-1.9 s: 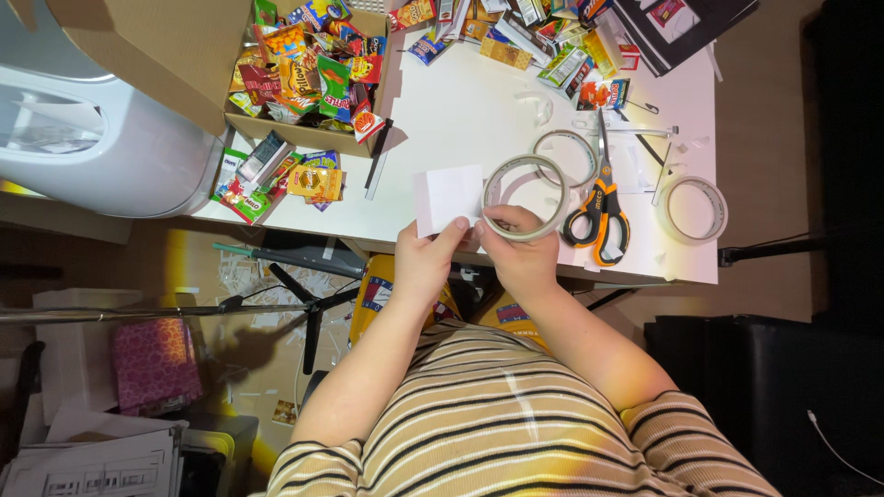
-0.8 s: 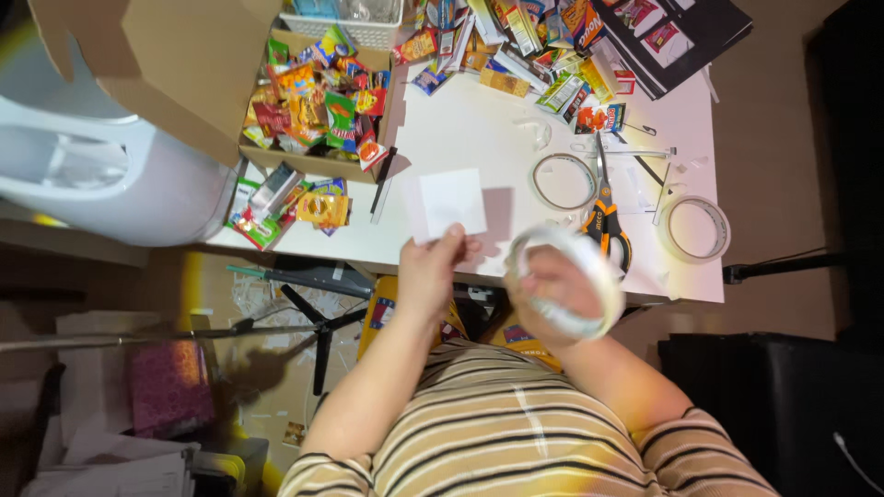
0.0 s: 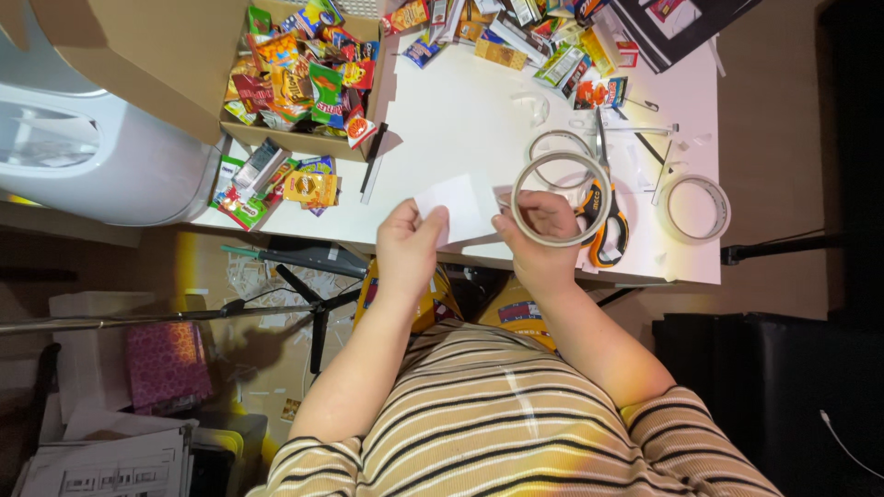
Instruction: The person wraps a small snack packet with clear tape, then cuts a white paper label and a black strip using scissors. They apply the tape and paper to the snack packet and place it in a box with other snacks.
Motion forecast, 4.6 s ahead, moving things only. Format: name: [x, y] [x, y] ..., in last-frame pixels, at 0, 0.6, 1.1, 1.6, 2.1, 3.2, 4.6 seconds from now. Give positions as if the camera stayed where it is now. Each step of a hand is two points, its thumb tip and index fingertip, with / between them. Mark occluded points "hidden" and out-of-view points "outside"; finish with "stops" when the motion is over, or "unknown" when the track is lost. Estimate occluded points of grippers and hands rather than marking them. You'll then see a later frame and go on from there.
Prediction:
small paper snack wrapper, yellow print with white back: [453, 210] [465, 235] [466, 241] [465, 239] [471, 246] [478, 256] [467, 244]
wider white tape roll: [561, 199] [533, 195] [529, 199] [537, 196] [548, 192] [554, 198] [538, 151]
left hand: [438, 207]/[443, 211] [451, 230]/[457, 215] [453, 232]/[462, 220] [454, 231]/[449, 239] [454, 233]/[443, 243] [461, 237]/[478, 222] [445, 228]/[450, 204]
right hand: [492, 217]/[523, 201] [482, 224]/[502, 214] [478, 221]/[496, 213] [485, 221]/[500, 211] [494, 216]/[505, 205] [496, 222]/[504, 216] [554, 191]/[554, 183]

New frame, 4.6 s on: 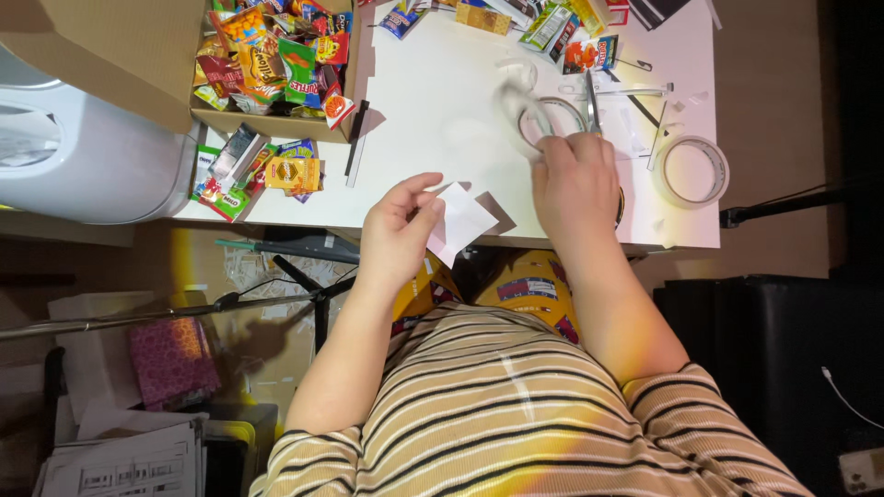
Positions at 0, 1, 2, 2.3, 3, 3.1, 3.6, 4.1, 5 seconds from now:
small paper snack wrapper, yellow print with white back: [459, 221] [479, 226] [446, 208] [442, 198] [409, 169] [409, 168] [404, 175] stops
wider white tape roll: [526, 119] [564, 124] [568, 111] [555, 89] [551, 112] [551, 115] [548, 132] stops
thin white tape roll: [554, 124] [554, 124] [554, 124] [526, 101] [560, 106] [570, 105] [468, 196] [451, 218] [435, 217]
left hand: [434, 205]/[438, 180] [469, 212]/[456, 169] [427, 183]/[421, 155] [474, 237]/[479, 226] [432, 204]/[435, 194] [442, 207]/[443, 197] [457, 183]/[471, 185] [436, 186]/[452, 190] [473, 245]/[481, 230]
right hand: [545, 160]/[545, 152] [563, 149]/[579, 114] [521, 146]/[532, 141] [541, 116]/[537, 118] [614, 78]/[604, 80] [629, 77]/[611, 77] [454, 226]/[465, 214] [550, 175]/[551, 158] [500, 228]/[487, 220]

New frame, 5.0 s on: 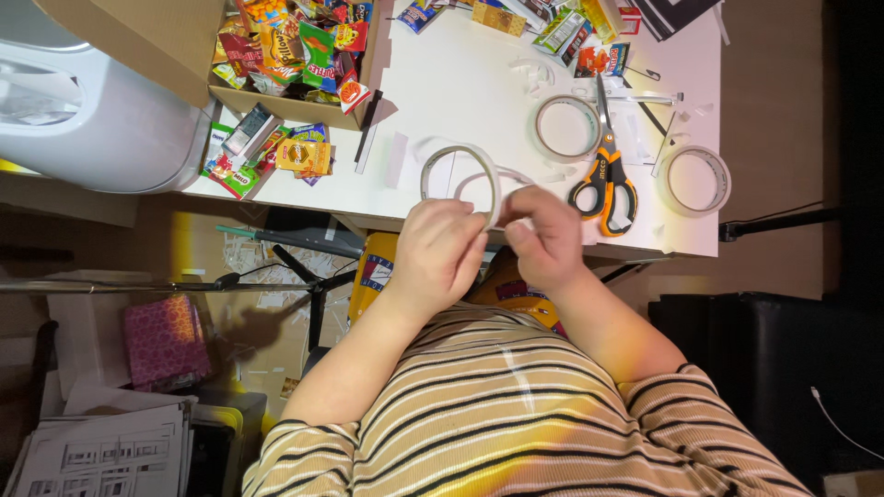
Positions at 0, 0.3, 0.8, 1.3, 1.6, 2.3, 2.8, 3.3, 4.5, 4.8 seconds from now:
small paper snack wrapper, yellow print with white back: [418, 164] [418, 164] [418, 164] [418, 164] [418, 164] [418, 164] [418, 164] [418, 169] [472, 232] [469, 235]
thin white tape roll: [460, 186] [482, 184] [496, 210] [495, 246] [498, 260] [499, 196] [506, 184] [551, 148] [527, 167] [515, 168]
left hand: [482, 235]/[490, 221] [484, 233]/[494, 223] [454, 237]/[450, 202] [462, 230]/[487, 222] [479, 242]/[490, 241] [461, 234]/[461, 203] [474, 235]/[468, 228] [451, 230]/[434, 180] [464, 227]/[470, 210] [451, 223]/[469, 216]
right hand: [508, 221]/[496, 213] [496, 230]/[489, 209] [525, 242]/[514, 245] [510, 280]/[500, 292] [492, 251]/[510, 282] [496, 214]/[484, 208] [488, 229]/[496, 218] [516, 197]/[533, 187] [479, 213]/[498, 201] [475, 216]/[490, 205]

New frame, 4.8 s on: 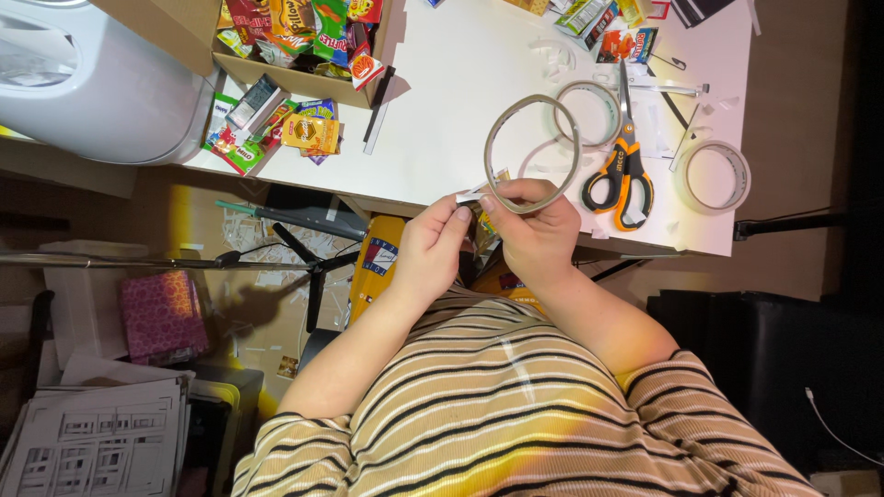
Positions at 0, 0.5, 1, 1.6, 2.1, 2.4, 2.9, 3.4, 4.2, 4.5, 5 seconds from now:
small paper snack wrapper, yellow print with white back: [481, 221] [476, 222] [481, 224] [480, 226] [475, 218] [451, 216] [451, 216] [456, 206] [459, 219] [463, 213] [479, 253]
thin white tape roll: [532, 153] [526, 155] [530, 157] [522, 161] [563, 157] [562, 162] [563, 172] [579, 193] [573, 194] [584, 185] [563, 189]
left hand: [461, 208]/[480, 201] [457, 210]/[480, 198] [457, 213]/[478, 202] [454, 201]/[479, 200] [445, 206]/[465, 203] [417, 201]/[436, 198] [420, 198]/[438, 198] [431, 200]/[439, 197] [421, 199]/[439, 193] [414, 201]/[442, 196] [477, 227]/[477, 221]
right hand: [486, 201]/[503, 191] [484, 201]/[498, 193] [485, 203]/[500, 195] [483, 205]/[495, 198] [499, 186]/[497, 175] [481, 159]/[493, 152] [490, 165]/[499, 163] [495, 177]/[509, 173] [501, 176]/[518, 170] [502, 175]/[521, 168] [482, 218]/[499, 200]

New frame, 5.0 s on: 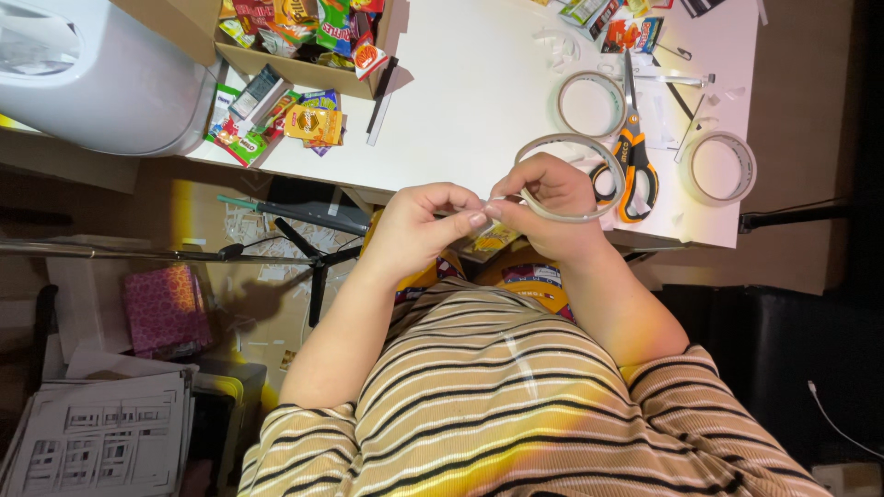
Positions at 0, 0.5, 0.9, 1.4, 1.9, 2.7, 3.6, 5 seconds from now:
small paper snack wrapper, yellow print with white back: [486, 240] [490, 248] [488, 235] [461, 207] [426, 165] [416, 159] [410, 147] [405, 146]
thin white tape roll: [569, 177] [574, 187] [578, 164] [553, 124] [497, 117] stops
orange and black scissors: [631, 137] [631, 137] [631, 137] [631, 137] [631, 137] [631, 137] [554, 128] [499, 223]
left hand: [482, 215]/[483, 209] [475, 232]/[474, 235] [444, 227]/[448, 233] [434, 196]/[448, 188] [430, 191]/[418, 178] [418, 188]/[408, 177] [406, 180]/[387, 162] [403, 182]/[386, 164]
right hand: [487, 206]/[505, 188] [499, 195]/[520, 181] [502, 172]/[518, 154] [511, 141]/[499, 142] [562, 124]/[581, 118] [620, 117]/[613, 87] [547, 185]/[573, 127] [524, 265]/[503, 241]

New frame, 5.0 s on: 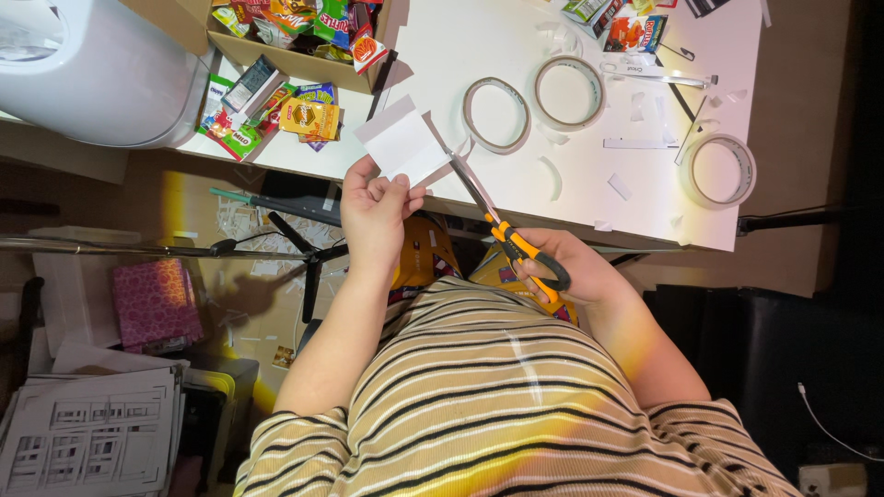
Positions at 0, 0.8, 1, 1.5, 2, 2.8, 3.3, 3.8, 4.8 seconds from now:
orange and black scissors: [499, 225] [497, 228] [497, 227] [497, 227] [498, 227] [496, 228] [497, 228] [498, 223] [552, 115]
right hand: [522, 266]/[501, 241] [518, 269]/[498, 241] [518, 269]/[497, 240] [518, 269]/[496, 238] [518, 268]/[497, 239] [518, 268]/[497, 237] [517, 268]/[496, 238] [511, 265]/[497, 236] [577, 160]/[571, 119]

